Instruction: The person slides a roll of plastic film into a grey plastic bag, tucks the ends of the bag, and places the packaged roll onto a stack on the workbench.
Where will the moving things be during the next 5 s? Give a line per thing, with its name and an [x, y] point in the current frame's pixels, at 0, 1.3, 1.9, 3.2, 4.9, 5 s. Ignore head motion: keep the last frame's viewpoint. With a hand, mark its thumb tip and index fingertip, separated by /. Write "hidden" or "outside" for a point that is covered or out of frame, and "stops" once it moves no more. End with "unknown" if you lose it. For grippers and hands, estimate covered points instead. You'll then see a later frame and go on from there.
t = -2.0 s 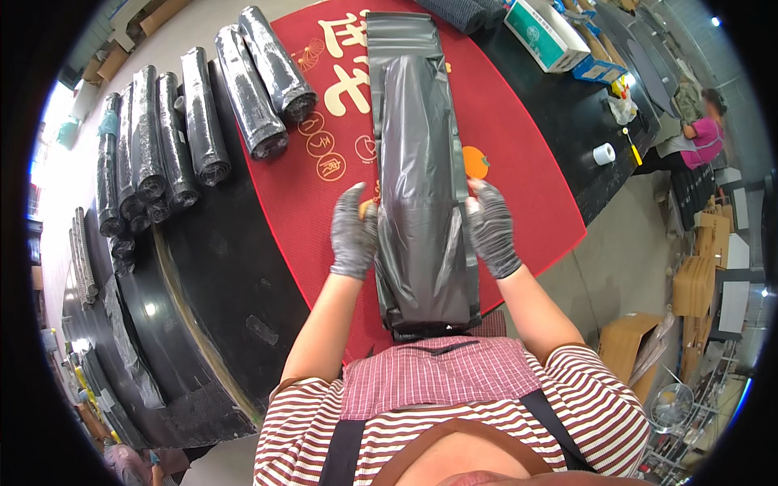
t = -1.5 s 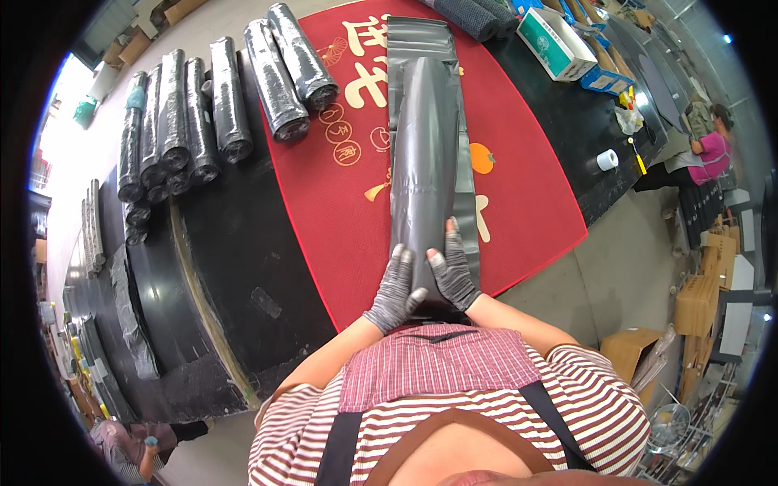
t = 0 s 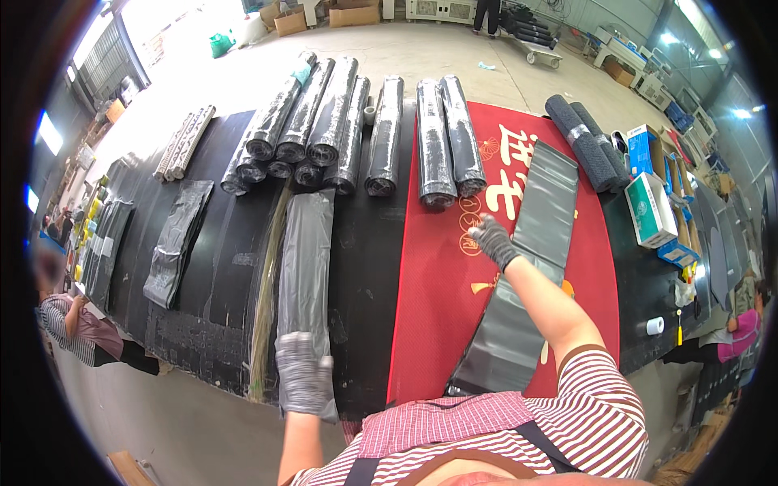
film-wrapped black roll: [461, 134] [533, 329] [532, 362] [509, 445] [502, 473] [502, 472]
grey plastic bag: [532, 267] [532, 267] [532, 267] [532, 299] stops
left hand: [330, 363]/[306, 334] [425, 339]/[423, 313] [463, 380]/[481, 352] [480, 351]/[484, 348] [477, 380]/[473, 360] [475, 382]/[471, 365]
right hand: [468, 230]/[480, 216] [544, 342]/[522, 340] [516, 387]/[548, 364] outside/[492, 466] [498, 480]/[493, 459] [499, 479]/[493, 458]

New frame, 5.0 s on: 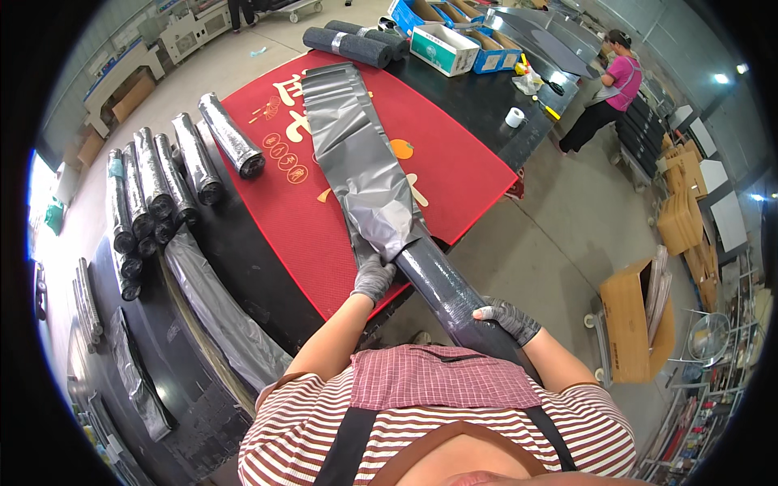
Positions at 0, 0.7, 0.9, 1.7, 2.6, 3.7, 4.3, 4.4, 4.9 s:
film-wrapped black roll: [450, 295] [447, 287] [467, 306] [491, 322] hidden hidden hidden hidden hidden
grey plastic bag: [360, 164] [346, 174] [379, 180] [394, 205] [398, 192] [379, 180] [378, 190] [380, 194] [392, 201]
left hand: [393, 263]/[380, 256] [432, 246]/[428, 226] [458, 272]/[460, 254] [445, 317]/[454, 318] [429, 306]/[431, 310] [437, 319]/[437, 327] [424, 325]/[424, 331] [403, 315]/[405, 321] [392, 255]/[392, 257]
right hand: [478, 313]/[461, 305] [455, 290]/[450, 287] [457, 280]/[454, 271] [494, 308]/[472, 296] [460, 282]/[448, 282] [395, 214]/[397, 211] [415, 272]/[413, 271] [428, 317]/[427, 315] [453, 272]/[453, 274]

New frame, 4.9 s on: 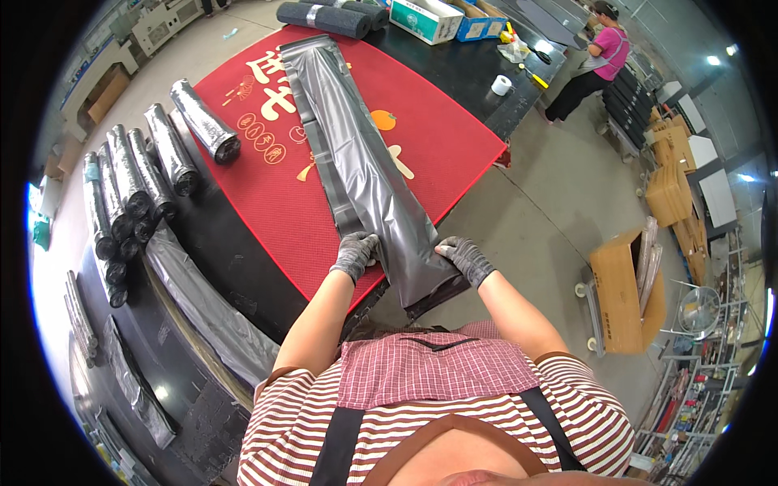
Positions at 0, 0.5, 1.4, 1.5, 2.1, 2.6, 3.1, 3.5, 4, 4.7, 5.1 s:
grey plastic bag: [368, 176] [359, 197] [368, 198] [368, 198] [367, 194] [358, 197] [349, 165] [333, 138] [335, 148] [331, 124] [250, 193]
left hand: [373, 233]/[373, 235] [364, 291]/[364, 295] [387, 333]/[388, 332] [382, 325]/[386, 328] [376, 319]/[375, 329] [345, 266]/[362, 230] [347, 240]/[357, 222] [324, 193]/[326, 191] [314, 175]/[314, 187] [353, 153]/[319, 148] [294, 243]/[246, 237]
right hand: [438, 246]/[438, 248] [433, 290]/[438, 285] [392, 339]/[395, 328] [393, 337]/[396, 329] [539, 329]/[541, 328] [434, 261]/[418, 255] [427, 223]/[416, 218] [390, 139]/[390, 147] [363, 149]/[369, 154] [341, 137]/[344, 132] [269, 223]/[272, 219]

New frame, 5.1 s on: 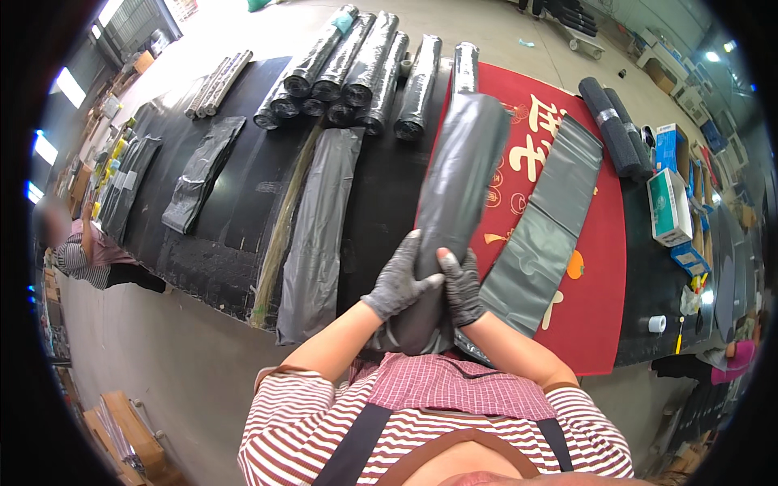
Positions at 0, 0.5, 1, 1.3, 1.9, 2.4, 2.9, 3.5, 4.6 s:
film-wrapped black roll: [466, 70] [466, 70] [466, 70] [460, 91] [477, 117] [525, 301] [551, 410] [524, 427] [493, 411]
grey plastic bag: [452, 207] [368, 241] [369, 219] stops
grey plastic bag: [543, 237] [543, 237] [543, 237] [543, 237] [543, 237] [543, 237] [524, 248] [539, 243] [538, 241]
left hand: [440, 281]/[416, 232] [354, 264]/[343, 238] [527, 293]/[544, 276] [414, 251]/[416, 232] [420, 258]/[419, 240] [508, 299]/[506, 294] [464, 304]/[466, 282] [491, 337]/[499, 328] [489, 313]/[491, 312]
right hand: [444, 251]/[445, 244] [381, 250]/[399, 232] [416, 232]/[421, 225] [447, 163]/[465, 147] [484, 200]/[486, 194] [491, 388]/[539, 345] [497, 429]/[544, 399] [457, 445]/[506, 424] [441, 443]/[488, 416]

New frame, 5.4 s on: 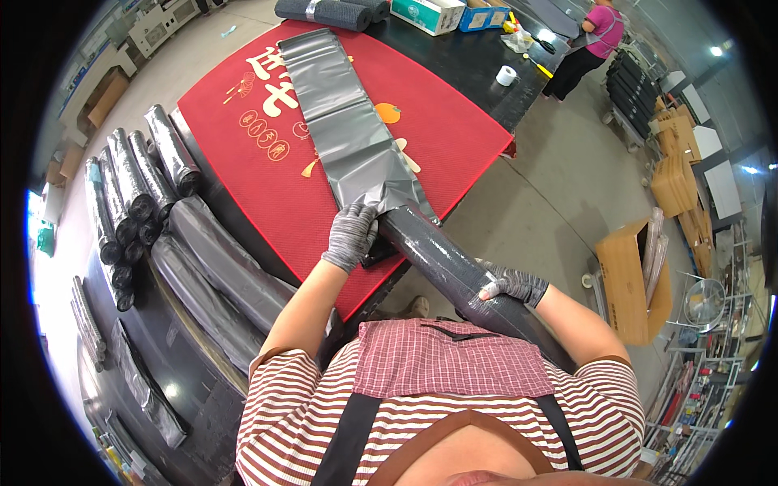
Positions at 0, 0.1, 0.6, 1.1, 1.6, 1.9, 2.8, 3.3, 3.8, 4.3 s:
film-wrapped black roll: [457, 277] [455, 272] [459, 281] [454, 272] [451, 269] [476, 288] hidden hidden hidden hidden
grey plastic bag: [348, 131] [348, 132] [343, 132] [347, 134] [347, 140] [371, 154] [382, 167] [381, 164] [368, 161] [366, 178]
left hand: [373, 218]/[366, 202] [371, 227]/[358, 216] [391, 224]/[376, 209] [382, 201]/[367, 191] [402, 214]/[407, 215] [430, 235]/[432, 238] [419, 217]/[420, 216] [419, 229]/[425, 230] [420, 271]/[420, 275] [401, 285]/[406, 290]
right hand: [483, 300]/[461, 262] [482, 297]/[458, 266] [463, 292]/[456, 251] [458, 290]/[457, 247] [470, 282]/[456, 268] [472, 268]/[457, 254] [456, 274]/[458, 273] [414, 243]/[407, 236] [389, 217]/[379, 215] [444, 295]/[440, 290]

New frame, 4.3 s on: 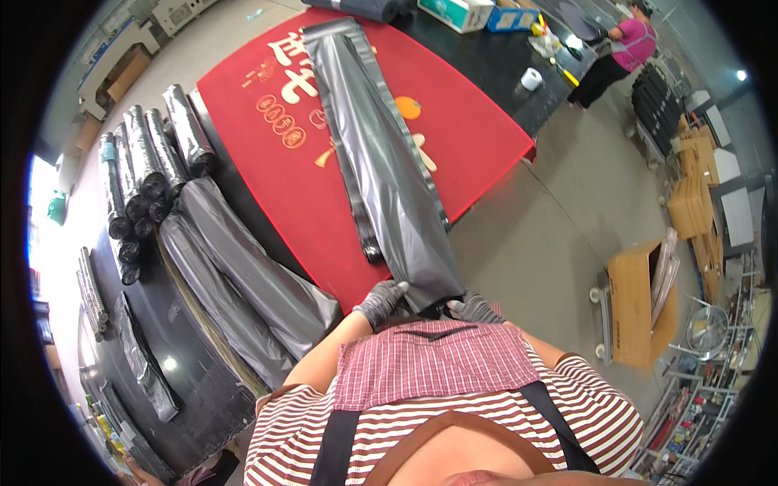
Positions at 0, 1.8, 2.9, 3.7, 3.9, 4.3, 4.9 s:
grey plastic bag: [383, 170] [399, 203] [379, 135] [362, 120] [360, 117] [357, 115] [352, 103]
left hand: [407, 282]/[411, 287] [409, 306]/[410, 313] [356, 207]/[365, 200] [345, 148]/[348, 165] [342, 149]/[335, 150] [366, 149]/[359, 127] [316, 141]/[315, 139]
right hand: [449, 296]/[446, 291] [533, 308]/[533, 309] [460, 191]/[453, 189] [400, 127]/[407, 137] [404, 123]/[406, 122] [381, 131]/[391, 122] [389, 100]/[391, 95]

